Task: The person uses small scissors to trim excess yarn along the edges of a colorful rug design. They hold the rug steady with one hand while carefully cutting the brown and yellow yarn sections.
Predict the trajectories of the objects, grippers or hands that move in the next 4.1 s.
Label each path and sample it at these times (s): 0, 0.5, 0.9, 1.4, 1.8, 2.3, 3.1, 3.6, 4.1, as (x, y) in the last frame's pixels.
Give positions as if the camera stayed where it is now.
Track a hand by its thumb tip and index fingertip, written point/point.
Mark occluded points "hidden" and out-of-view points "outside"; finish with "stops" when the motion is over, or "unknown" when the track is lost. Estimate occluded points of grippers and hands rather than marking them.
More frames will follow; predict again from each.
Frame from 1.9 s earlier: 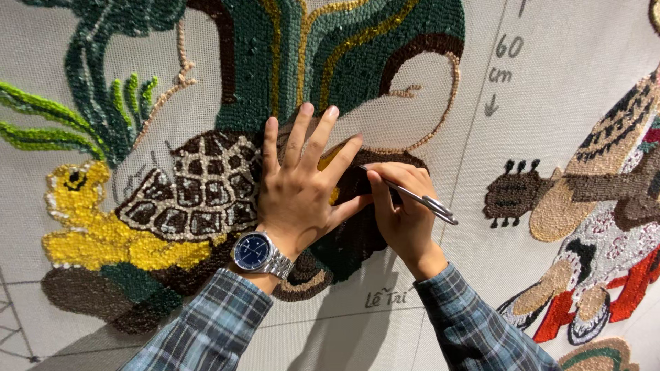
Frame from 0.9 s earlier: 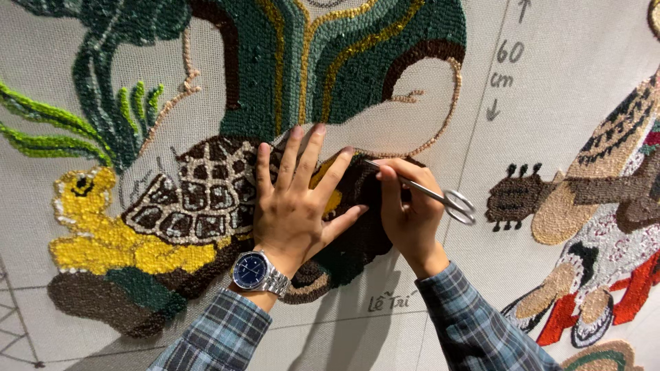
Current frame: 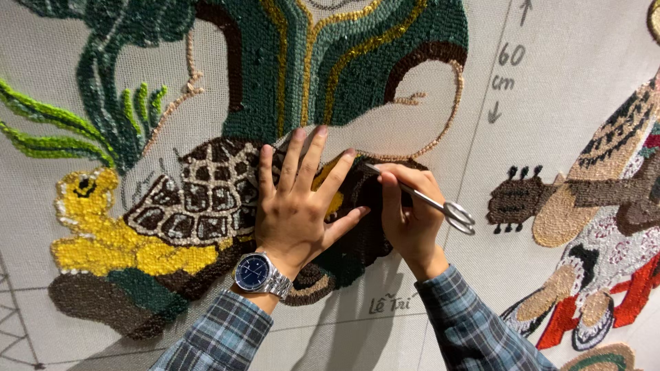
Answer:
small silver scissors: (424, 199) (432, 200) (426, 198) (423, 194) (416, 200) (415, 193) (411, 189) (405, 198) (405, 202)
left hand: (366, 210)/(351, 152) (369, 211)/(343, 145) (367, 210)/(339, 144) (366, 211)/(340, 145) (367, 209)/(339, 145) (365, 212)/(338, 145) (363, 214)/(338, 145) (367, 214)/(332, 141) (366, 213)/(330, 146)
right hand: (383, 173)/(382, 167) (395, 175)/(396, 167) (388, 172)/(389, 163) (385, 170)/(387, 161) (377, 176)/(375, 168) (373, 169)/(374, 161) (370, 168)/(372, 161) (363, 174)/(363, 167) (365, 176)/(363, 171)

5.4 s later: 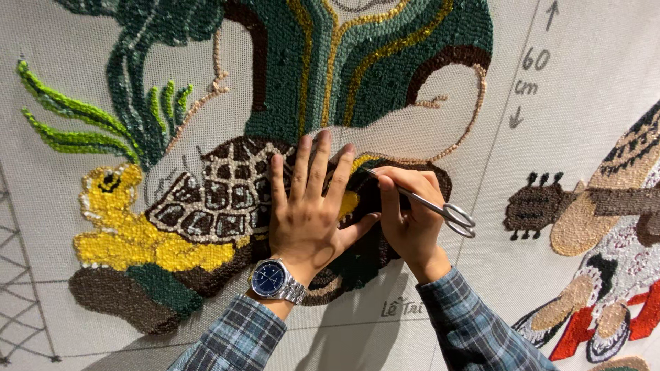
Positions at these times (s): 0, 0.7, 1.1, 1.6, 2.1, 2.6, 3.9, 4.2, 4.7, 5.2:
small silver scissors: (423, 202) (429, 201) (449, 195) (456, 217) (436, 213) (438, 206) (476, 283) (475, 287) (461, 285) (442, 270)
left hand: (377, 215)/(350, 147) (378, 218)/(350, 149) (380, 220)/(359, 154) (380, 229)/(371, 175) (376, 233)/(377, 192) (376, 232)/(376, 189) (393, 258)/(375, 192) (347, 270)/(287, 214) (322, 278)/(268, 223) (290, 290)/(221, 244)
right hand: (381, 175)/(378, 172) (386, 174)/(383, 169) (408, 171)/(404, 167) (420, 200)/(423, 190) (403, 196)/(402, 185) (404, 186)/(404, 176) (461, 267)/(449, 258) (457, 274)/(449, 261) (443, 275)/(438, 266) (417, 266)/(413, 255)

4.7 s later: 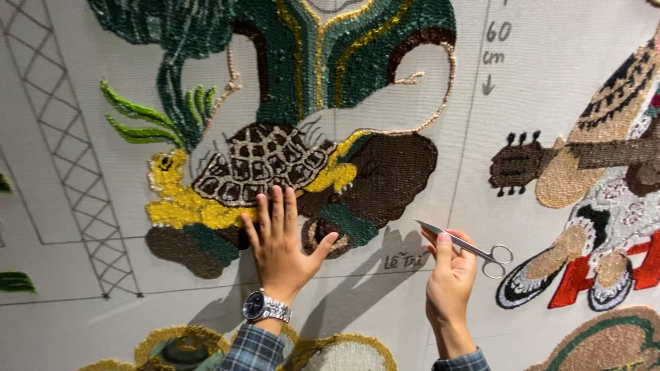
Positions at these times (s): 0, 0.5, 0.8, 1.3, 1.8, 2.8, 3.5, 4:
small silver scissors: (463, 245) (440, 231) (430, 235) (417, 251) (422, 245) (394, 210) stops
left hand: (334, 237)/(286, 191) (304, 244)/(247, 206) (300, 286)/(256, 247) (296, 293)/(261, 254) (314, 287)/(279, 243) (349, 215)/(337, 164) (348, 214)/(343, 168) (347, 215)/(342, 168)
right hand: (445, 237)/(443, 229) (416, 227)/(415, 217) (408, 230)/(407, 224) (393, 248)/(392, 241) (398, 242)/(396, 235) (370, 200)/(370, 186) (369, 193)/(366, 186) (368, 192)/(368, 187)

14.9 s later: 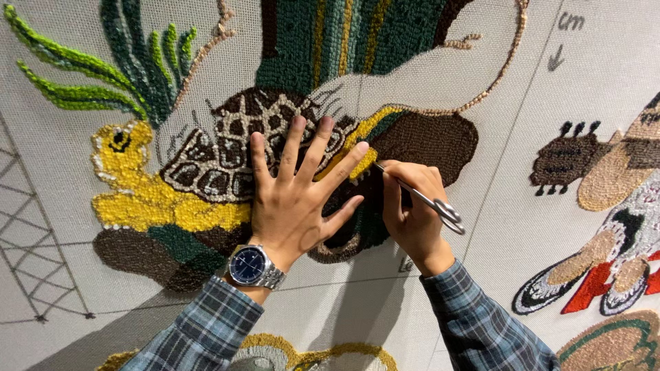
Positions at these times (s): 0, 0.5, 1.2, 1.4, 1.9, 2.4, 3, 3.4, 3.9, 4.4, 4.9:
small silver scissors: (422, 198) (431, 205) (433, 206) (434, 202) (434, 202) (430, 198) (432, 198) (433, 198) (435, 200) (425, 196) (433, 202)
right hand: (387, 176)/(388, 174) (396, 178)/(398, 174) (397, 180)/(399, 175) (398, 176)/(401, 172) (397, 176)/(399, 171) (395, 175)/(398, 168) (394, 175)/(396, 167) (397, 175)/(398, 169) (399, 175)/(400, 168) (391, 174)/(392, 168) (398, 176)/(399, 170)

